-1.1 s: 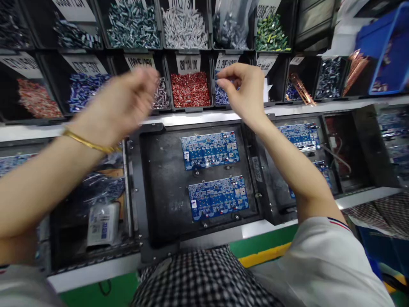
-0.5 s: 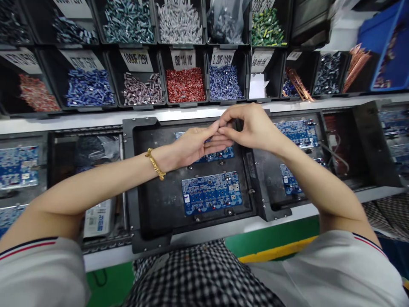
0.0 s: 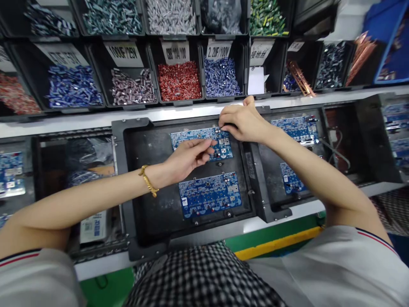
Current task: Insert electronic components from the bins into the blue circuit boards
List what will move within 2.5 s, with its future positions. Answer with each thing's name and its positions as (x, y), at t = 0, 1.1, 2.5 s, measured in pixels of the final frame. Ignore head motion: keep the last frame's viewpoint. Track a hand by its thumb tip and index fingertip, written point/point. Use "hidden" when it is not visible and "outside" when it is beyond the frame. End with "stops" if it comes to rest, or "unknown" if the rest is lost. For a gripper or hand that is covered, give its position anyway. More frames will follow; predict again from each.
left hand: (211, 142)/(217, 145) (223, 194)/(223, 205) (219, 178)/(220, 183)
right hand: (226, 126)/(221, 129) (235, 173)/(232, 176) (235, 172)/(232, 174)

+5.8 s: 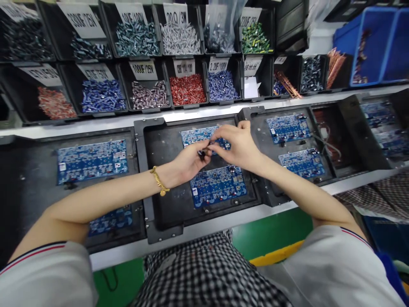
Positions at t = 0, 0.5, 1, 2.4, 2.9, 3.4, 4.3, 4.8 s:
left hand: (209, 142)/(212, 143) (212, 143)/(216, 150) (207, 147)/(214, 155) unknown
right hand: (211, 143)/(211, 145) (231, 129)/(229, 128) (226, 130)/(228, 130) (211, 182)/(211, 180) (198, 195)/(197, 196) (195, 198)/(200, 199) (245, 168)/(244, 170) (246, 169)/(245, 171)

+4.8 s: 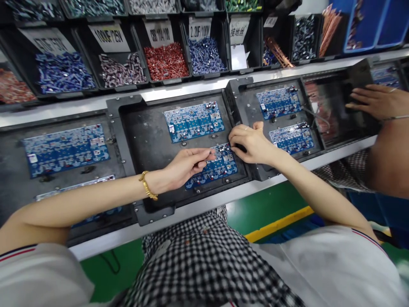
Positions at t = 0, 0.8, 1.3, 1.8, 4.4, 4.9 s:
black tray with two blue circuit boards: (183, 149) (183, 149) (183, 149) (258, 131) (275, 124) (275, 124)
black tray with two blue circuit boards: (58, 182) (58, 182) (58, 182) hidden (184, 151) (184, 151)
right hand: (236, 147)/(235, 149) (228, 98)/(227, 103) (227, 101)/(230, 104) (273, 93)/(274, 93) (183, 173)/(184, 177) (167, 58)/(164, 59)

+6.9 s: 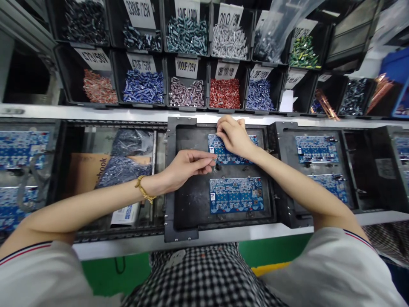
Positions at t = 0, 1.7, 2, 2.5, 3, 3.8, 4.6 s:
handful of blue capacitors: hidden hidden (167, 89) (212, 174) (216, 180) (222, 181) (230, 180)
right hand: (220, 133)/(218, 136) (221, 179)/(220, 181) (221, 184)/(218, 184) (229, 165)/(229, 167) (225, 157)/(223, 158) (241, 156)/(238, 157) (236, 170)/(235, 169)

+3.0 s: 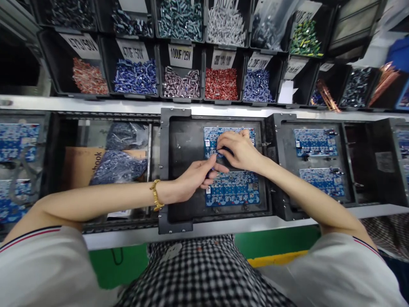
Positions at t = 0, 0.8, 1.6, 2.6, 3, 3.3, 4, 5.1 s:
handful of blue capacitors: (210, 172) (217, 173) (224, 173) (219, 182) (203, 199) (199, 197) (214, 201) (228, 197)
left hand: (221, 154)/(226, 172) (222, 161)/(229, 166) (228, 150)/(239, 166) (226, 169)/(232, 179) (212, 187)/(219, 192) (212, 184)/(219, 185) (221, 194)/(227, 198) (236, 190)/(233, 206)
right hand: (221, 149)/(219, 151) (237, 148)/(234, 150) (231, 162)/(230, 162) (244, 154)/(246, 154) (227, 195)/(228, 195) (220, 197)/(224, 197) (232, 194)/(230, 194) (235, 197)/(235, 195)

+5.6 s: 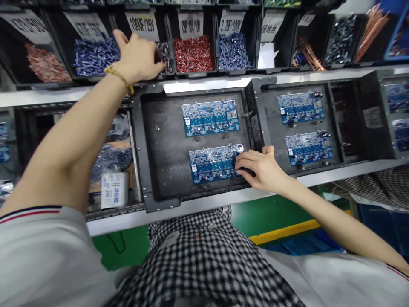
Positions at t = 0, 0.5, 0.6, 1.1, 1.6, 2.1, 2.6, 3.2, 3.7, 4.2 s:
handful of brown capacitors: (157, 58) (126, 14) (117, 1) (219, 153) (217, 168) (216, 165) (218, 169) (216, 162) (210, 132) (209, 126)
right hand: (239, 169)/(238, 170) (238, 169)/(237, 170) (238, 169)/(236, 171) (224, 153)/(224, 152) (235, 147)/(236, 148) (233, 148)/(236, 150) (241, 146)/(240, 148) (232, 149)/(233, 150) (226, 99)/(228, 103) (225, 101)/(226, 104)

